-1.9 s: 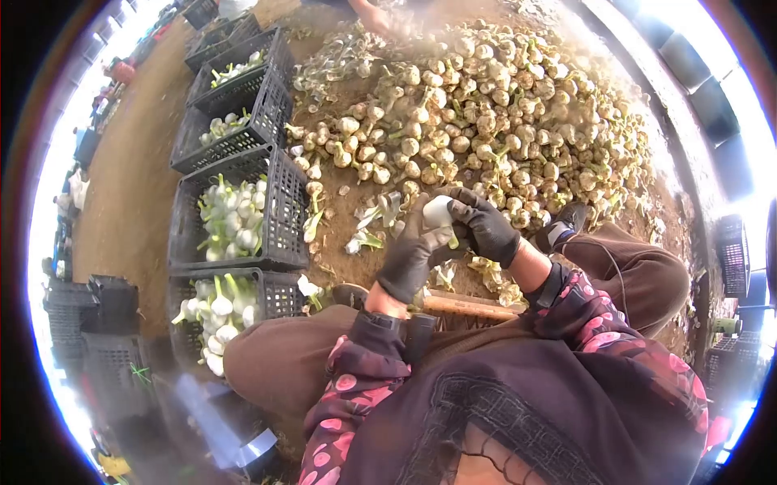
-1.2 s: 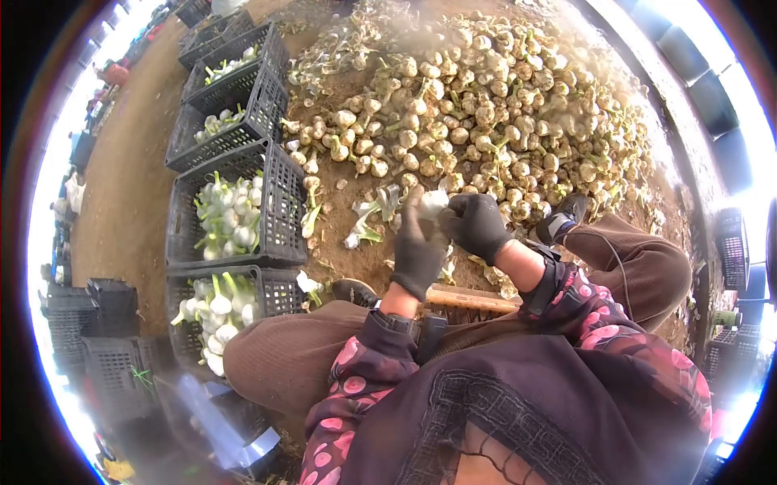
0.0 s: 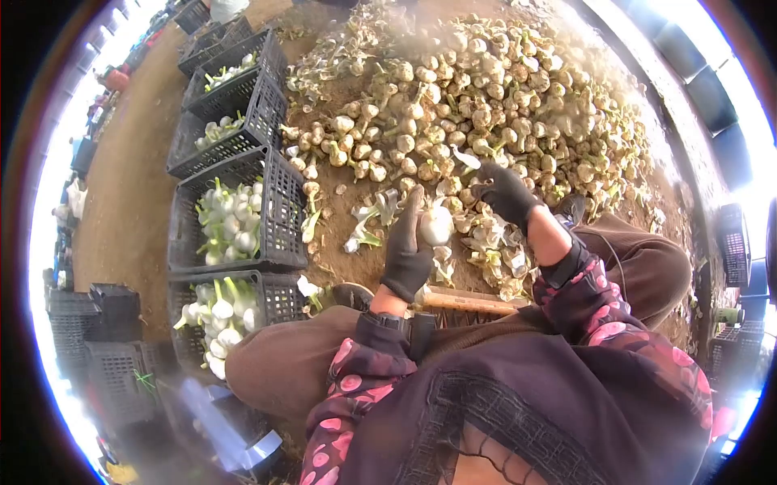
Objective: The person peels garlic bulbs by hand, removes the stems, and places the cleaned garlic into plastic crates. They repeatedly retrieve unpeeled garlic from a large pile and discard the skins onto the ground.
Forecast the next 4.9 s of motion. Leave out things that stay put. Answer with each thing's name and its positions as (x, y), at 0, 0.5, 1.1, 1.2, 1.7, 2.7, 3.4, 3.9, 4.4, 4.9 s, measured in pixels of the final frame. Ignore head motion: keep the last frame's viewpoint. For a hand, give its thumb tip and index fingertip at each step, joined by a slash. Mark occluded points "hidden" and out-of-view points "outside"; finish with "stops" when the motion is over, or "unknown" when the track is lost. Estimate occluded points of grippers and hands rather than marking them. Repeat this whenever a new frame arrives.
garlic bulb with green stem: (436, 226) (432, 243) (387, 217) (384, 213) (387, 218) (394, 231) (371, 234) (402, 244) (288, 183) hidden
left hand: (425, 235)/(416, 189) (425, 234)/(415, 201) (400, 238)/(400, 215) (399, 241)/(398, 215) (397, 249)/(402, 226) (409, 244)/(415, 230) (402, 249)/(406, 243) (407, 250)/(407, 227) (364, 244)/(352, 223) (447, 251)/(458, 238)
right hand: (465, 186)/(464, 183) (429, 217)/(433, 222) (408, 194)/(406, 209) (407, 191)/(405, 206) (429, 197)/(429, 192) (433, 177)/(432, 186) (393, 232)/(395, 220) (396, 177)/(393, 179) (300, 191)/(292, 173) (368, 227)/(364, 197)

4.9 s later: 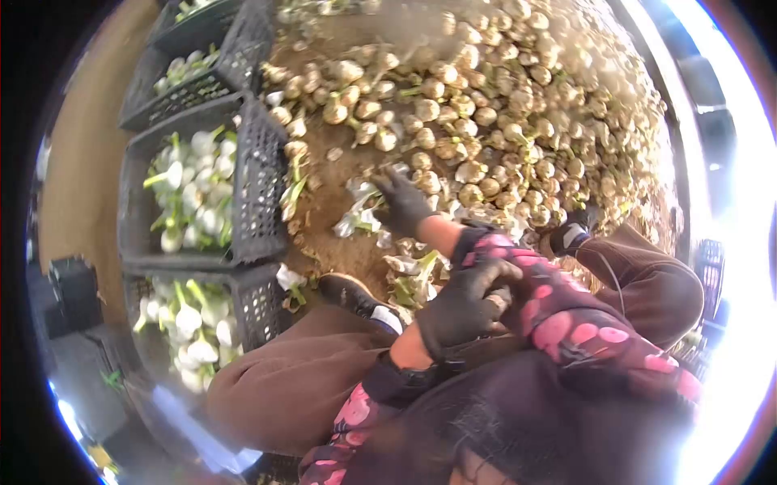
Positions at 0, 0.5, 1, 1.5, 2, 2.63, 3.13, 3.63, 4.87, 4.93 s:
garlic bulb with green stem: hidden hidden hidden hidden hidden (543, 168) (609, 242) (601, 254) (594, 244) (587, 242)
left hand: (508, 297)/(519, 278) (552, 325)/(559, 310) (569, 352)/(568, 331) (542, 291)/(542, 275) (510, 266)/(506, 248) (524, 232)/(515, 206) (582, 222)/(586, 221) (580, 236)/(579, 243) (578, 259)/(587, 247) (575, 257)/(583, 246)
right hand: (375, 215)/(372, 175) (491, 280)/(477, 260) (540, 280)/(526, 263) (515, 221)/(508, 205) (550, 117)/(556, 113) (547, 155)/(542, 148) (615, 270)/(615, 215) (592, 282)/(632, 243) (616, 226)/(597, 216) (606, 219)/(585, 211)

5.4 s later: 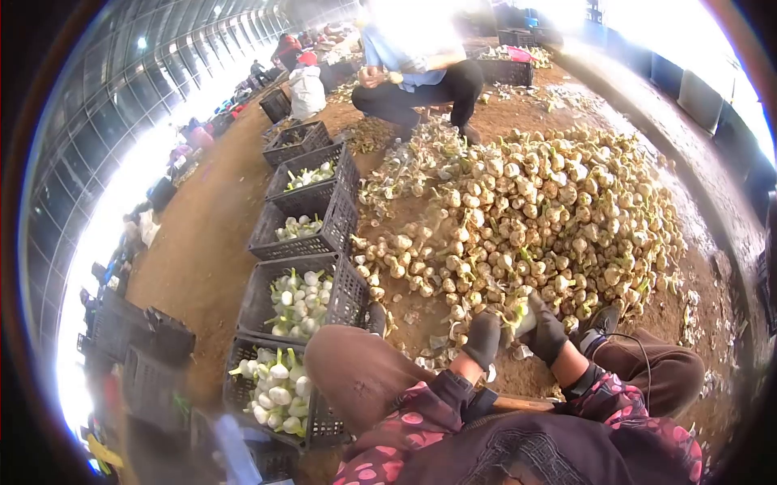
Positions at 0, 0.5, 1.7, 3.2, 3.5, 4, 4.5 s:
garlic bulb with green stem: (520, 316) (530, 322) (509, 318) (498, 322) (501, 350) (491, 335) (362, 316)
left hand: (499, 320)/(503, 320) (502, 357)/(499, 351) (508, 344)/(500, 305) (492, 348)/(505, 327) (506, 362)/(518, 344) (487, 345)/(499, 332) (425, 341)/(428, 325)
right hand: (534, 296)/(516, 304) (539, 309)/(519, 304) (529, 311)/(532, 315) (522, 304)/(528, 306) (529, 298)/(533, 292) (493, 299)/(478, 299) (354, 306)/(356, 308)

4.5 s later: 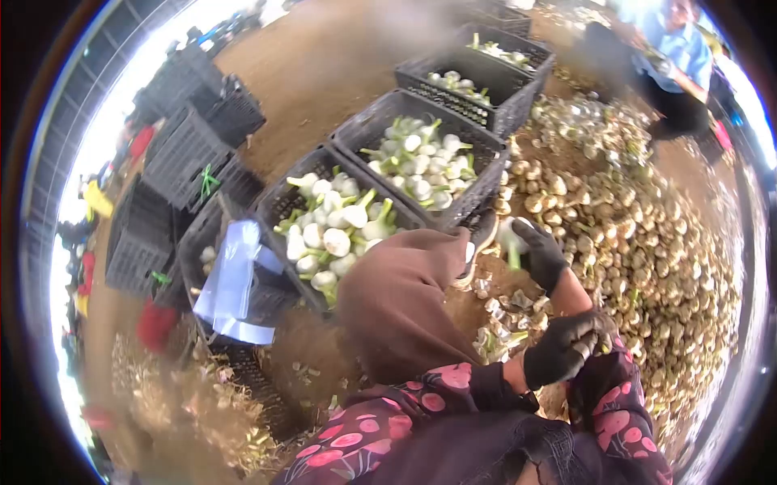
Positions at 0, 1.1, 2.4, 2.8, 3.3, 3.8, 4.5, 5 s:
garlic bulb with green stem: hidden hidden (635, 346) (628, 362) (623, 364) (631, 371) (615, 357) (621, 374)
left hand: (589, 336)/(606, 325) (584, 344)/(587, 344) (627, 340)/(628, 328) (626, 352)/(624, 346) (621, 362)/(636, 354) (569, 380)/(578, 362) (601, 369)/(622, 334) (603, 387)/(628, 357)
right hand: (517, 222)/(510, 222) (619, 372)/(625, 373) (627, 357)/(654, 326) (616, 375)/(651, 342) (633, 356)/(629, 348) (652, 363)/(643, 350) (618, 367)/(622, 370) (631, 350)/(627, 356)

